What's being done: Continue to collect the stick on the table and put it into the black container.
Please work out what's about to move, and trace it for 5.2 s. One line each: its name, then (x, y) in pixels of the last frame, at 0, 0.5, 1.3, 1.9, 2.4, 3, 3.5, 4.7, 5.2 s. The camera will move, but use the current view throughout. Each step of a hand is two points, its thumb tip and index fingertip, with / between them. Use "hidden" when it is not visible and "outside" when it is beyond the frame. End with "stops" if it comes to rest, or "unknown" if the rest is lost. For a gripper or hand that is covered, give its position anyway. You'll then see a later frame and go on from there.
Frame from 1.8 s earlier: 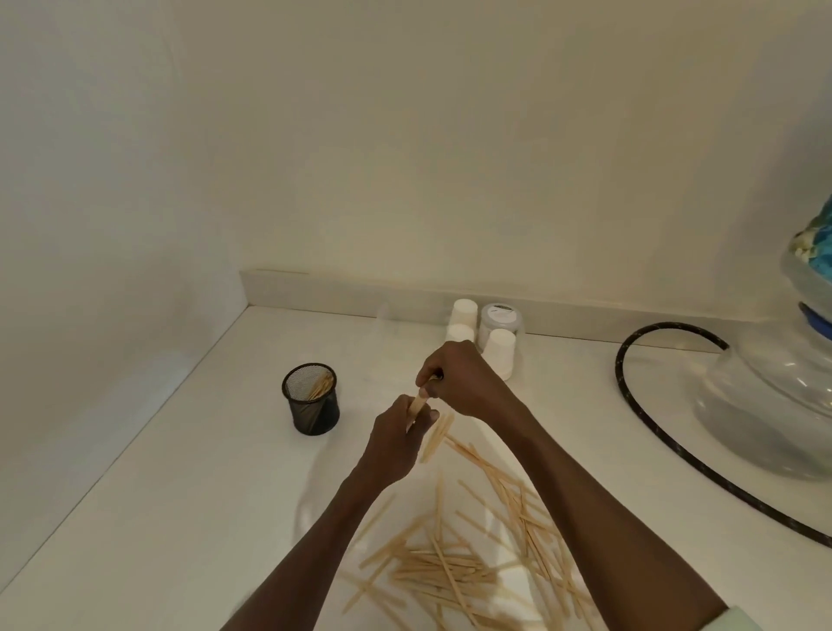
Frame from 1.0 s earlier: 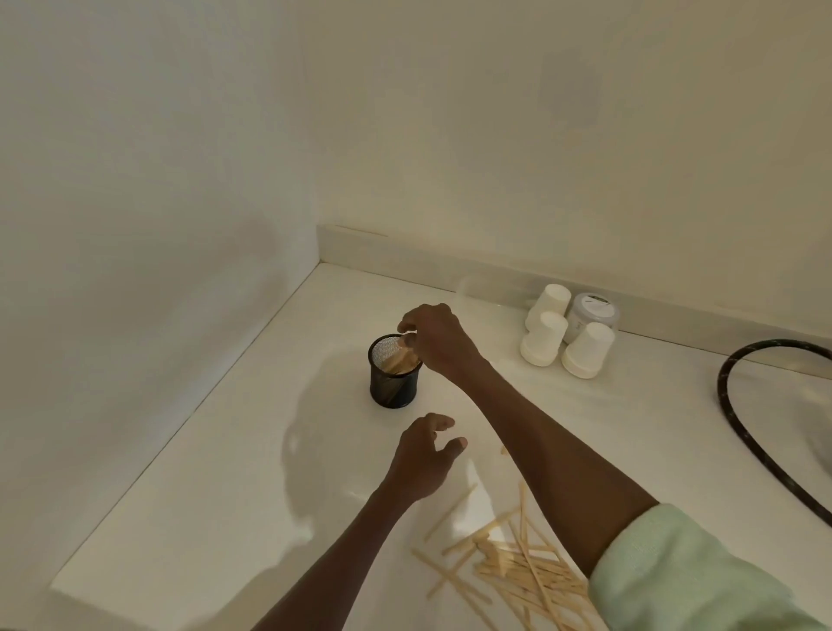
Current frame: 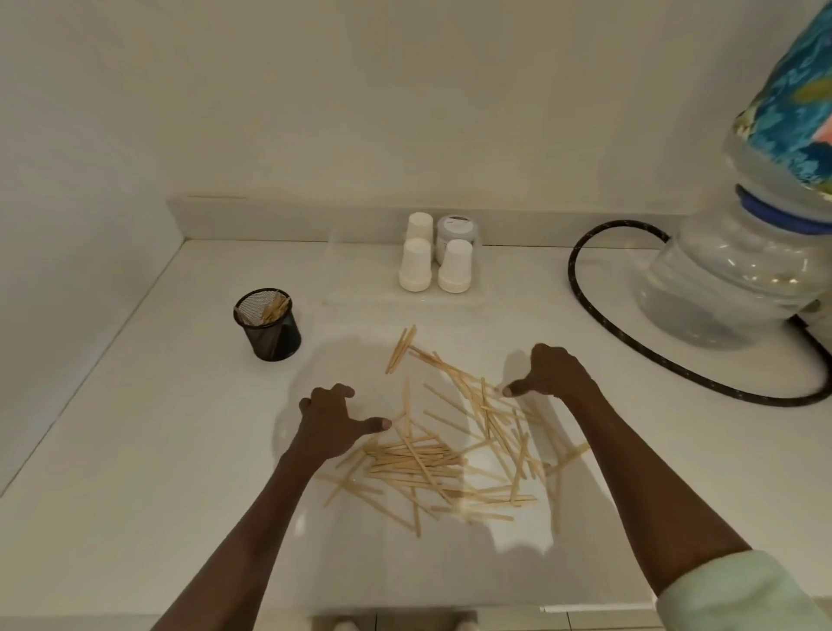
bunch of wooden sticks: (416, 459) (416, 459) (418, 431) (428, 411) (428, 405) (419, 400) (419, 373) (429, 343) (415, 333)
left hand: (390, 420)/(349, 390) (422, 537)/(371, 415) (399, 441)/(376, 405) (391, 425)/(394, 420) (417, 424)/(410, 392) (387, 402)/(400, 401) (407, 386)/(409, 382) (440, 349)/(454, 353) (418, 329)/(429, 335)
right hand: (502, 396)/(537, 370) (559, 491)/(588, 414) (493, 414)/(493, 385) (465, 409)/(480, 406) (460, 398)/(478, 395) (486, 395)/(490, 399) (479, 395)/(495, 395) (444, 357)/(440, 360) (453, 358)/(448, 350)

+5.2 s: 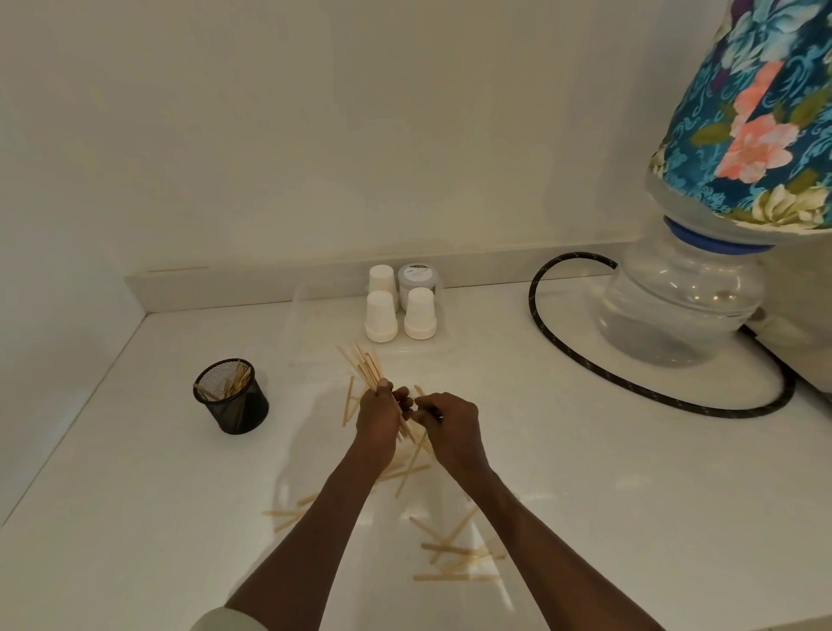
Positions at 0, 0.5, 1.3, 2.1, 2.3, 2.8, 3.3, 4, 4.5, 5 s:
bunch of wooden sticks: (382, 388) (398, 350) (395, 369) (382, 378) (380, 370) (385, 372) (354, 387) (245, 362) (233, 377) (233, 376)
left hand: (384, 384)/(396, 388) (410, 352)/(420, 365) (422, 340)/(427, 384) (397, 377)/(401, 397) (399, 370)/(394, 397) (397, 378)/(393, 383) (334, 382)/(357, 387) (257, 407)/(286, 414) (281, 425)/(295, 433) (321, 439)/(320, 444)
right hand: (421, 411)/(414, 403) (440, 381)/(408, 375) (430, 371)/(394, 367) (374, 349)/(371, 327) (387, 346)/(389, 322) (392, 352)/(394, 356) (345, 368)/(350, 371) (253, 333)/(248, 332) (223, 352)/(220, 327) (340, 346)/(334, 339)

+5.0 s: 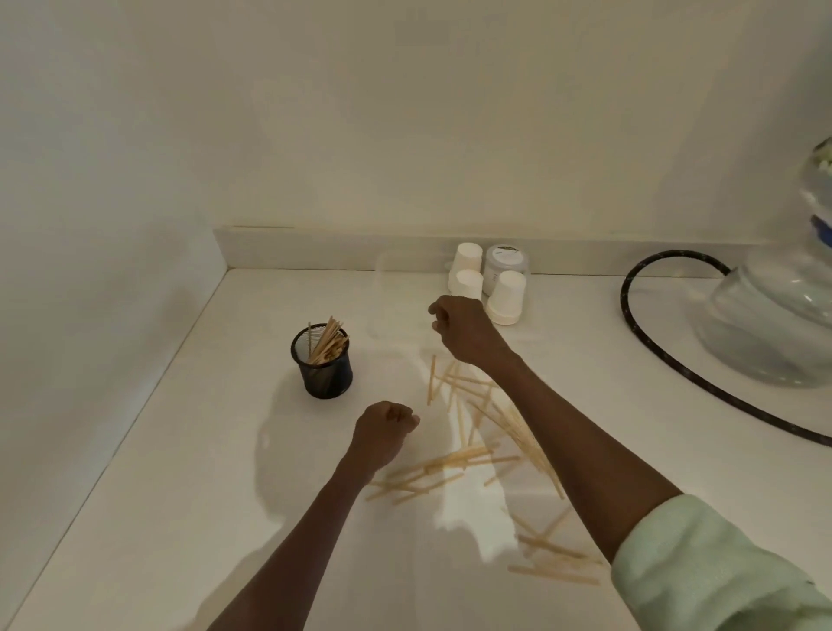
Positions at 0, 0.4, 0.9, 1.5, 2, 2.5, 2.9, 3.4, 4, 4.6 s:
bunch of wooden sticks: (449, 462) (461, 460) (461, 437) (461, 433) (453, 417) (474, 400) (488, 391) (475, 366) (483, 349) (457, 368)
left hand: (416, 417)/(412, 421) (447, 493)/(429, 442) (425, 451)/(423, 453) (438, 441)/(438, 441) (431, 427)/(437, 413) (468, 406)/(486, 396) (489, 372)/(515, 394) (478, 343)/(494, 363) (502, 341)/(513, 365) (474, 371)/(472, 395)
right hand: (442, 326)/(435, 317) (516, 438)/(543, 404) (517, 440)/(530, 432) (536, 430)/(538, 426) (528, 436)/(544, 427) (515, 405)/(534, 416) (502, 398)/(511, 413) (519, 381)/(492, 391) (513, 355)/(480, 354) (470, 342)/(455, 325)

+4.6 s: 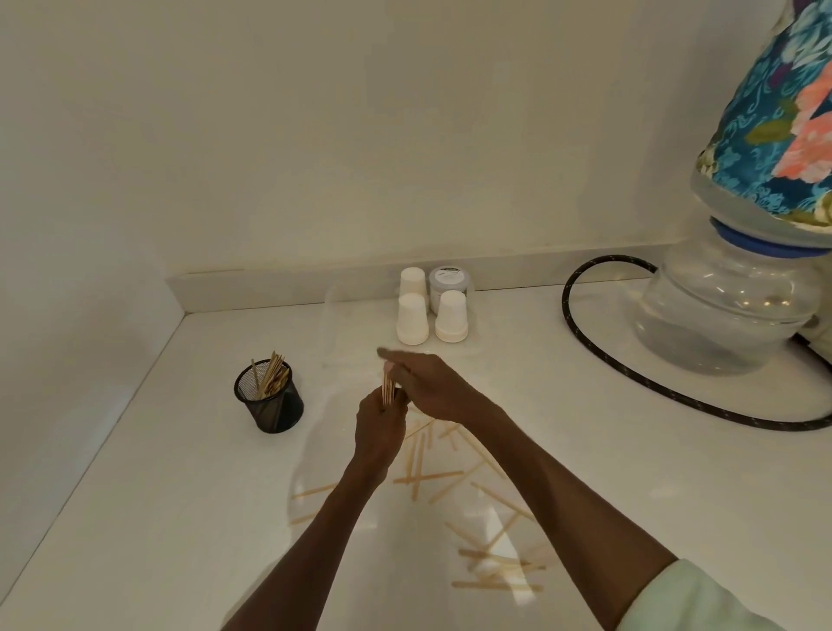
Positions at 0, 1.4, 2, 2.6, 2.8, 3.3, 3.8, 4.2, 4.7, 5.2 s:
bunch of wooden sticks: (389, 388) (269, 378) stops
bunch of wooden sticks: hidden hidden (409, 437) (415, 447) (418, 451) (440, 455) (431, 456) (416, 459) (414, 445) (427, 432)
left hand: (402, 389)/(401, 413) (310, 450)/(306, 447) (344, 468)/(339, 449) (342, 492)/(343, 489) (359, 487)/(355, 492) (424, 483)/(394, 474) (395, 473)/(399, 483) (374, 469)/(382, 466) (395, 466)/(400, 465) (416, 427)/(433, 435)
right hand: (391, 362)/(381, 347) (270, 349)/(266, 348) (397, 384)/(361, 381) (430, 412)/(426, 418) (437, 428)/(434, 427) (485, 437)/(507, 430) (451, 455)/(459, 453) (403, 485)/(429, 469) (432, 454)/(431, 452) (430, 434)/(444, 441)

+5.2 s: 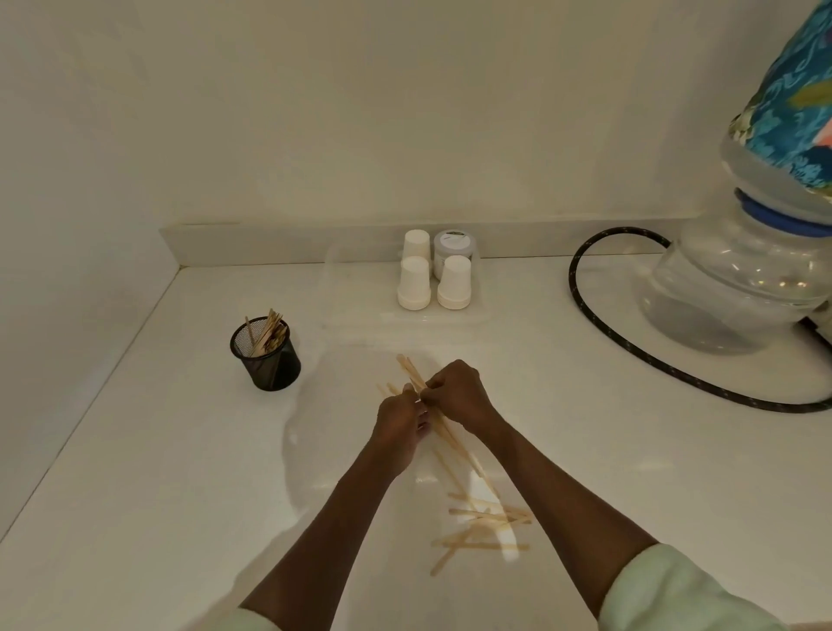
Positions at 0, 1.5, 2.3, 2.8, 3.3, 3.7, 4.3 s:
bunch of wooden sticks: (426, 397) (429, 325) (428, 330) (429, 351) (427, 350) (412, 354) (392, 356)
left hand: (414, 391)/(432, 399) (437, 314)/(455, 323) (437, 341)/(453, 355) (450, 351)/(437, 374) (447, 358)/(437, 371) (378, 339)/(412, 346) (376, 355)/(395, 362)
right hand: (428, 398)/(443, 406) (461, 346)/(431, 337) (465, 327)/(437, 331) (434, 321)/(415, 325) (432, 334)/(428, 324) (423, 335)/(421, 324) (398, 339)/(396, 336)

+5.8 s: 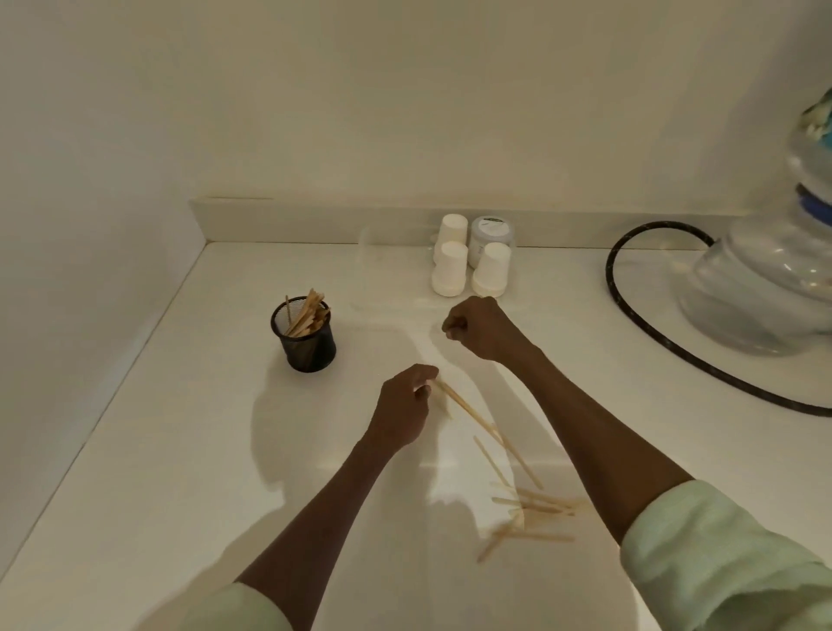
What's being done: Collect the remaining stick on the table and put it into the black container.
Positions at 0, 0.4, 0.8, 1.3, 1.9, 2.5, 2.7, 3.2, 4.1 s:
bunch of wooden sticks: (530, 507) (530, 507) (528, 505) (483, 425) (480, 416) (473, 400) (473, 380) (479, 392) (463, 387)
left hand: (421, 388)/(436, 372) (484, 443)/(468, 396) (528, 555)/(493, 417) (482, 450)/(461, 387) (444, 415)/(446, 408) (425, 401)/(431, 403) (431, 393)/(440, 400) (474, 397)/(485, 396) (457, 387)/(478, 394)
right hand: (455, 334)/(449, 333) (531, 462)/(512, 394) (551, 530)/(508, 405) (512, 450)/(500, 399) (517, 420)/(520, 421) (521, 418)/(529, 422) (522, 407)/(535, 417) (479, 389)/(483, 393) (472, 382)/(468, 358)

